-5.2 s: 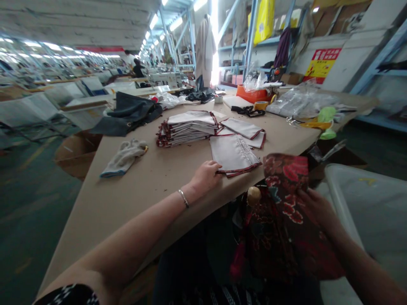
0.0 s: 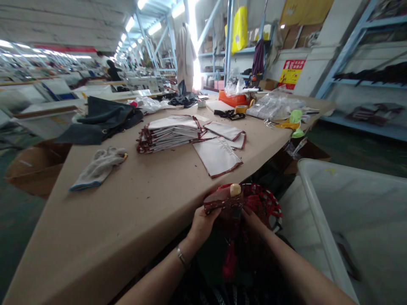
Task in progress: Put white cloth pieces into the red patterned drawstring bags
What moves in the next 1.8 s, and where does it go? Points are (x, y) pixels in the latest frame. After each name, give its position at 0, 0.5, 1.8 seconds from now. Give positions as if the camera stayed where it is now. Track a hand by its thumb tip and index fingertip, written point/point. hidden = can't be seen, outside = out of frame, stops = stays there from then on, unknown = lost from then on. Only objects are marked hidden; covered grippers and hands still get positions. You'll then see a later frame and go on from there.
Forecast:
red patterned pouch with white lining: (226, 206) (261, 157) (252, 226)
left hand: (222, 208)/(223, 204) (214, 155)/(213, 153) (195, 175)/(195, 177)
right hand: (240, 207)/(237, 204) (274, 150)/(271, 149) (231, 161)/(223, 155)

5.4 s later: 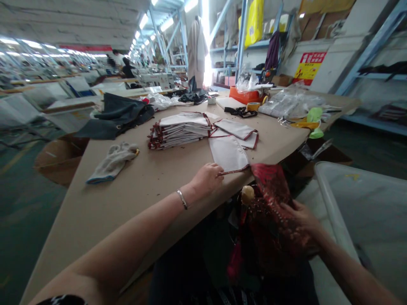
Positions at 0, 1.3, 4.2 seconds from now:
red patterned pouch with white lining: (280, 208) (260, 234) hidden
red patterned pouch with white lining: (228, 154) (221, 156) (238, 209)
left hand: (222, 176)/(224, 175) (213, 165)/(216, 166) (223, 216)/(224, 218)
right hand: (283, 201)/(278, 200) (227, 162)/(226, 164) (256, 213)/(253, 209)

